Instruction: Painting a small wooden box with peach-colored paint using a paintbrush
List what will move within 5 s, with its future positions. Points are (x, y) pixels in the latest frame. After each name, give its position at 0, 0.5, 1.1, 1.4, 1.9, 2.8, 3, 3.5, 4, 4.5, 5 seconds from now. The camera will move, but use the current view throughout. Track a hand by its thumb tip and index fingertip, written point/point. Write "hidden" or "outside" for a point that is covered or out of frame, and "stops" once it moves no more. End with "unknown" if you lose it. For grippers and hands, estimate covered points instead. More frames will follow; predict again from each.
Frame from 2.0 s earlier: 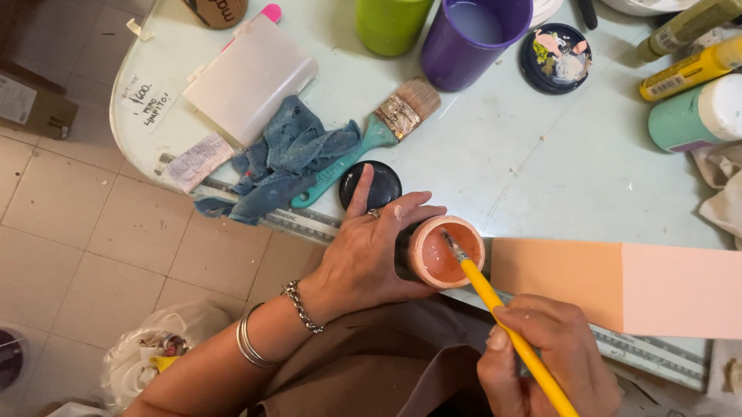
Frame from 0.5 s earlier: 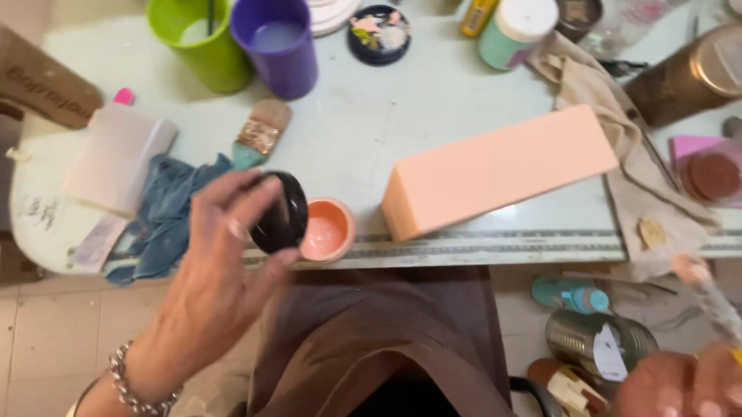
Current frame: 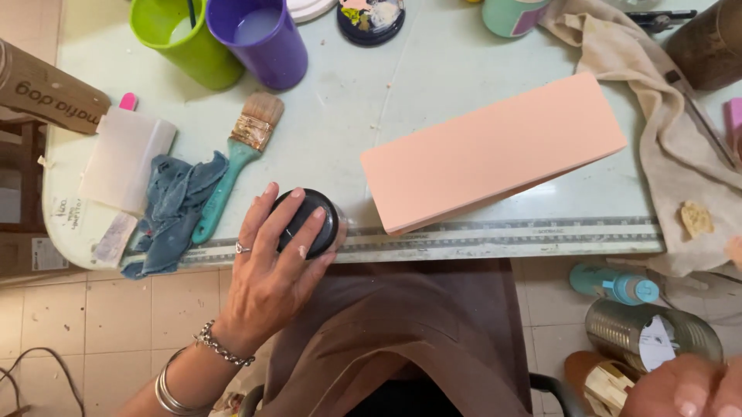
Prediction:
peach wooden box: (492, 155) (492, 155) (492, 155) (467, 152) (444, 140) (448, 149) (452, 157) (452, 159) (453, 154) (450, 150) (450, 145)
jar of peach paint: (325, 232) (307, 205) (281, 161) stops
black jar lid: (303, 224) (284, 196) (254, 145) stops
yellow-handled paintbrush: (735, 253) outside outside (695, 324) (636, 279) (544, 273) (477, 309) (452, 310) (458, 306) (479, 295) (466, 298)
left hand: (329, 249)/(319, 218) (309, 220)/(300, 190) (395, 252)/(330, 149) (412, 255)/(338, 162) (390, 237)/(309, 147) (357, 251)/(318, 163) (360, 256)/(329, 164) (363, 260)/(317, 172) (357, 254)/(328, 170) (360, 255)/(306, 171) (360, 254)/(297, 170)
right hand: (710, 386)/(704, 400) outside outside/(738, 389) (738, 353)/(724, 340) (663, 290)/(647, 276) (514, 260)/(522, 252) (468, 306)/(462, 287) (443, 299)/(441, 285) (441, 300)/(443, 280) (454, 283)/(458, 267) (468, 296)/(462, 292)

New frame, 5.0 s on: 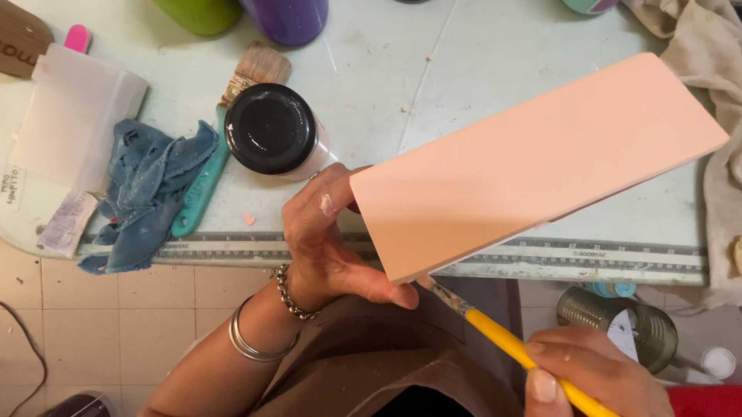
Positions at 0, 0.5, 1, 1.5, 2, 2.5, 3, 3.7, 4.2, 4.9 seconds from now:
peach wooden box: (533, 169) (535, 182) (528, 179) (526, 177) (519, 167) (546, 166) (584, 160) (576, 150) (575, 149) (572, 155)
yellow-handled paintbrush: (529, 359) (535, 364) (579, 362) (597, 345) (632, 346) (684, 359) outside outside outside outside
left hand: (412, 301)/(346, 193) (417, 313)/(363, 190) (416, 309)/(342, 196) (415, 305)/(331, 203) (449, 310)/(364, 206) (495, 312)/(403, 196) (570, 303)/(467, 167) (603, 264)/(501, 115) (606, 264)/(507, 112) (597, 276)/(502, 128)
right hand: (534, 360)/(520, 347) (530, 352)/(521, 341) (549, 333)/(532, 347) (559, 315)/(567, 323) (598, 313)/(603, 293) (617, 305)/(614, 287) (668, 276)/(671, 261) (675, 243)/(657, 237) (712, 251)/(696, 246) outside

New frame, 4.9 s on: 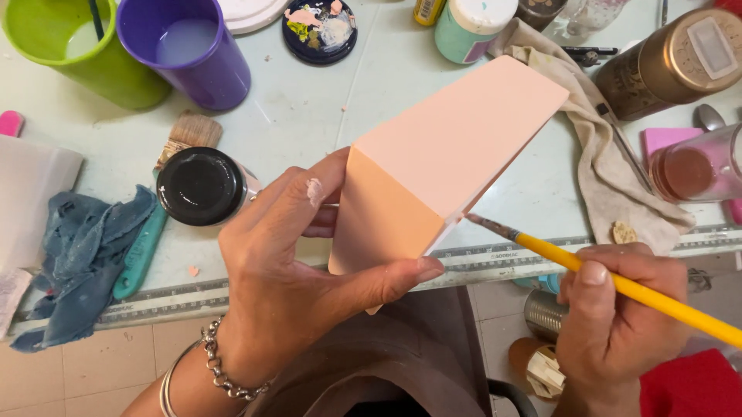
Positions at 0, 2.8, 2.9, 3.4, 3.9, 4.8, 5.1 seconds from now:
peach wooden box: (436, 180) (415, 201) stops
jar of peach paint: (234, 193) outside outside (405, 401) (400, 403) (400, 409) (400, 410)
black jar lid: (199, 185) (476, 361) (469, 410) (503, 239) stops
yellow-handled paintbrush: (614, 281) (545, 300) (525, 341) (542, 256) outside outside outside
left hand: (436, 269)/(353, 171) outside/(434, 414) outside/(447, 408) outside/(417, 358) outside/(409, 358) outside/(409, 365) outside/(411, 364)
right hand: (597, 265)/(599, 260) (502, 377)/(456, 326) (502, 412)/(488, 398) (493, 250)/(529, 237) outside outside outside

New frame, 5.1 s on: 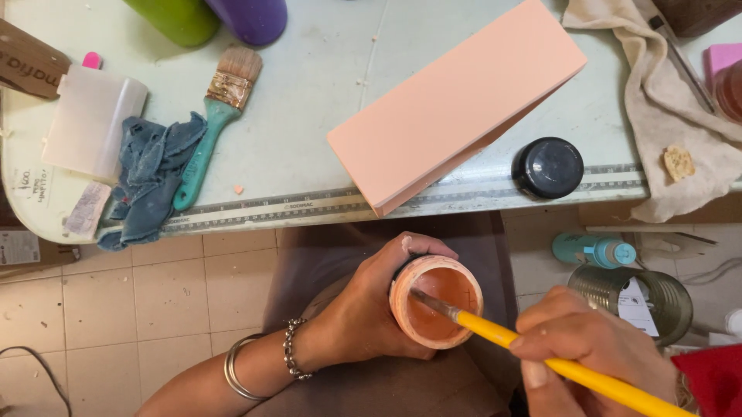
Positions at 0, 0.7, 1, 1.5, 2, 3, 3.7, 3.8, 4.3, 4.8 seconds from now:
peach wooden box: (456, 108) (456, 108) (456, 108) (458, 112) (449, 124) (453, 127) (451, 113) (454, 112) (461, 107) (463, 105)
jar of peach paint: (436, 301) (306, 239) (273, 147) (277, 142) stops
yellow-handled paintbrush: (562, 365) (649, 276) (628, 251) (643, 275) (634, 231) (592, 268) (623, 223) (625, 212) (619, 228) (634, 177)
left hand: (449, 344)/(448, 258) (340, 268)/(312, 199) (317, 175)/(233, 114) (392, 224)/(315, 124) (406, 234)/(338, 136) (400, 236)/(335, 142) (418, 217)/(348, 117) (420, 214)/(348, 109) (427, 208)/(347, 102) (436, 199)/(357, 94)
right hand: (521, 343)/(517, 350) (706, 296)/(694, 284) (652, 270)/(655, 254) (677, 291)/(645, 273) (591, 215)/(594, 211) (551, 253)/(547, 253) (583, 205)/(583, 204) (577, 194)/(582, 192) (558, 201)/(559, 199) (577, 154)/(574, 164)

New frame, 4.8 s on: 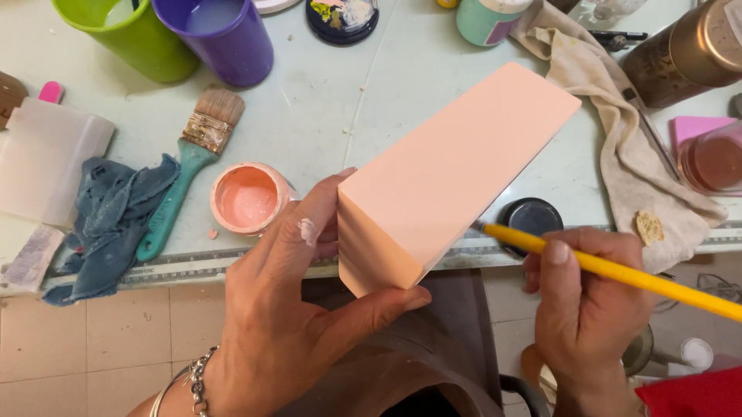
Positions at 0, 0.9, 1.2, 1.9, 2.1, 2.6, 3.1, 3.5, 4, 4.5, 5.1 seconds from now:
peach wooden box: (448, 181) (449, 179) (449, 179) (451, 180) (450, 182) (443, 181) (450, 183) (451, 173) (423, 173) stops
yellow-handled paintbrush: (614, 271) (618, 253) (619, 262) (609, 297) (623, 268) (612, 280) (585, 333) (544, 273) (520, 266) (503, 275) (490, 251)
left hand: (420, 298)/(340, 184) (422, 291)/(342, 176) (425, 294)/(345, 177) (427, 294)/(348, 180) (428, 299)/(349, 186) (415, 300)/(338, 188) (408, 307)/(333, 194) (366, 293)/(315, 183) (325, 277)/(281, 177) (313, 266)/(268, 164) (320, 268)/(267, 166)
right hand: (560, 241)/(555, 247) (567, 227)/(565, 231) (563, 236)/(564, 239) (546, 266)/(550, 270) (574, 244)/(575, 249) (560, 257)/(565, 257) (538, 299)/(523, 314) (567, 262)/(567, 277) (511, 247)/(516, 259) (492, 257)/(499, 267) (464, 238)/(471, 249)

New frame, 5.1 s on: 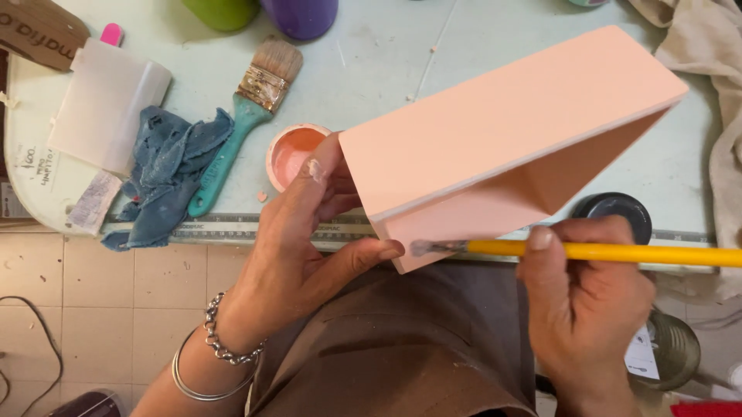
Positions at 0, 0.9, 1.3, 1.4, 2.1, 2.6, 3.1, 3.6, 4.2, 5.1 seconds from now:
peach wooden box: (506, 149) (508, 147) (508, 146) (509, 148) (506, 147) (506, 149) (503, 148) (501, 151) (487, 140) (517, 182)
yellow-handled paintbrush: (586, 251) (584, 237) (582, 249) (598, 240) (601, 247) (583, 238) (595, 265) (621, 279) (587, 375) outside
left hand: (392, 250)/(344, 128) (393, 246)/(348, 125) (393, 246)/(343, 123) (393, 247)/(349, 126) (394, 247)/(349, 126) (392, 246)/(346, 123) (388, 244)/(343, 122) (388, 246)/(349, 131) (384, 215)/(352, 113) (430, 168)/(440, 154)
right hand: (556, 232)/(559, 245) (536, 214)/(535, 226) (514, 223)/(523, 228) (555, 213)/(564, 221) (575, 221)/(578, 232) (538, 218)/(543, 227) (565, 241)/(577, 247) (610, 251)/(602, 270) (601, 352)/(575, 358) outside/(655, 415)

